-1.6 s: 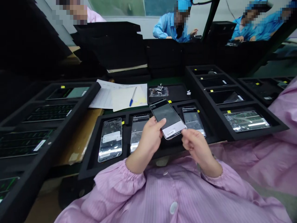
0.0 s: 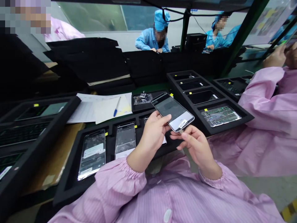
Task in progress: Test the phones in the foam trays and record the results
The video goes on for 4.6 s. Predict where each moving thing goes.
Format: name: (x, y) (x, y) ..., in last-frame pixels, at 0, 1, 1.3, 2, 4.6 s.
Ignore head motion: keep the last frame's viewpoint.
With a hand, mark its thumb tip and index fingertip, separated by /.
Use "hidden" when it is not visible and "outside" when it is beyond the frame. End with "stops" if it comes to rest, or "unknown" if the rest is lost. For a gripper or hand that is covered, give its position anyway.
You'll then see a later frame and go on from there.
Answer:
smartphone with yellow tag: (173, 111) (175, 120) (179, 122) (171, 122) (171, 122)
small metal test plug: (181, 131) (182, 137) (186, 137) hidden hidden
left hand: (173, 115)/(168, 111) (176, 123)/(174, 120) (179, 126)/(177, 122) (79, 169)/(77, 132) outside

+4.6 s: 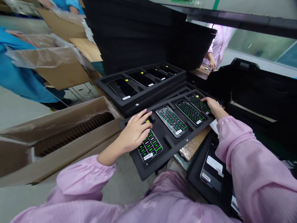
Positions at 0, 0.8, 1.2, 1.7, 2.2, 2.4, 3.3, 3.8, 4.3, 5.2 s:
left hand: (149, 130)/(152, 131) (150, 132)/(151, 131) (151, 130)/(152, 129) (163, 127)/(177, 113) (162, 126)/(175, 115) (163, 125)/(174, 115) (221, 156)/(222, 152) (216, 139)/(213, 128) (149, 113)/(152, 107) (139, 135)/(146, 129)

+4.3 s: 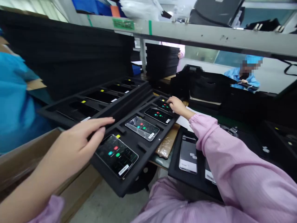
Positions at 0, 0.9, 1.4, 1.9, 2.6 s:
left hand: (105, 129)/(113, 122) (106, 155)/(116, 146) (107, 159)/(117, 148) (112, 163)/(124, 148) (99, 171)/(86, 154)
right hand: (171, 104)/(166, 104) (148, 126)/(141, 125) (157, 127)/(149, 125) (168, 113)/(163, 111) (174, 106)/(169, 104)

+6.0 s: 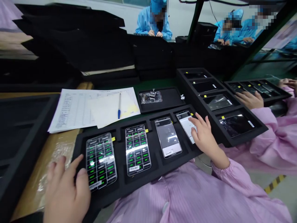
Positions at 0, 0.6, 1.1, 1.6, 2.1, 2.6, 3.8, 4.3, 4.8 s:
left hand: (85, 169)/(83, 151) (81, 167)/(78, 153) (81, 167)/(74, 154) (77, 171)/(72, 154) (68, 177)/(69, 162) (90, 215)/(100, 194) unknown
right hand: (193, 128)/(187, 120) (200, 127)/(196, 119) (191, 129)/(186, 123) (186, 133)/(179, 125) (190, 133)/(185, 126) (157, 174)/(145, 175) (212, 143)/(204, 138) (201, 140)/(200, 127) (205, 146)/(205, 133)

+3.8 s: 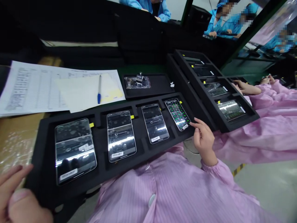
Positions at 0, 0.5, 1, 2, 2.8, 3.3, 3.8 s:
smartphone with white labels: (75, 150) (75, 150) (75, 150) (76, 150) (99, 140) (99, 138) (94, 139)
right hand: (197, 129)/(190, 125) (187, 127)/(187, 115) (191, 133)/(191, 120) (161, 137)/(157, 126) (111, 195)/(111, 180) (111, 179)/(117, 185) (110, 177)/(121, 179)

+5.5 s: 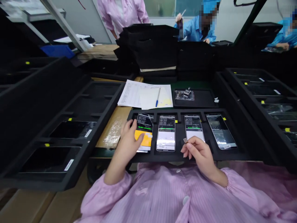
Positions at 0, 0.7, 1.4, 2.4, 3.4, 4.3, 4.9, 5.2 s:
smartphone with yellow tag: (166, 133) (175, 122) hidden (169, 129) stops
smartphone with yellow tag: (194, 128) (194, 128) (194, 128) (215, 121) (224, 133) stops
smartphone with yellow tag: (220, 131) (220, 131) (220, 131) (220, 131) (221, 128) (228, 127) (235, 123) (234, 120)
small metal test plug: (186, 141) (188, 147) (217, 137) (220, 148) (248, 158) (241, 168) (246, 158) hidden
left hand: (151, 132)/(146, 121) (181, 130)/(171, 123) unknown
right hand: (187, 143)/(187, 149) (185, 156)/(185, 154) (218, 139)/(217, 147) (214, 148)/(211, 152) (257, 157)/(252, 166) (243, 163)/(242, 165) (249, 144)/(242, 149) (234, 151)/(228, 150)

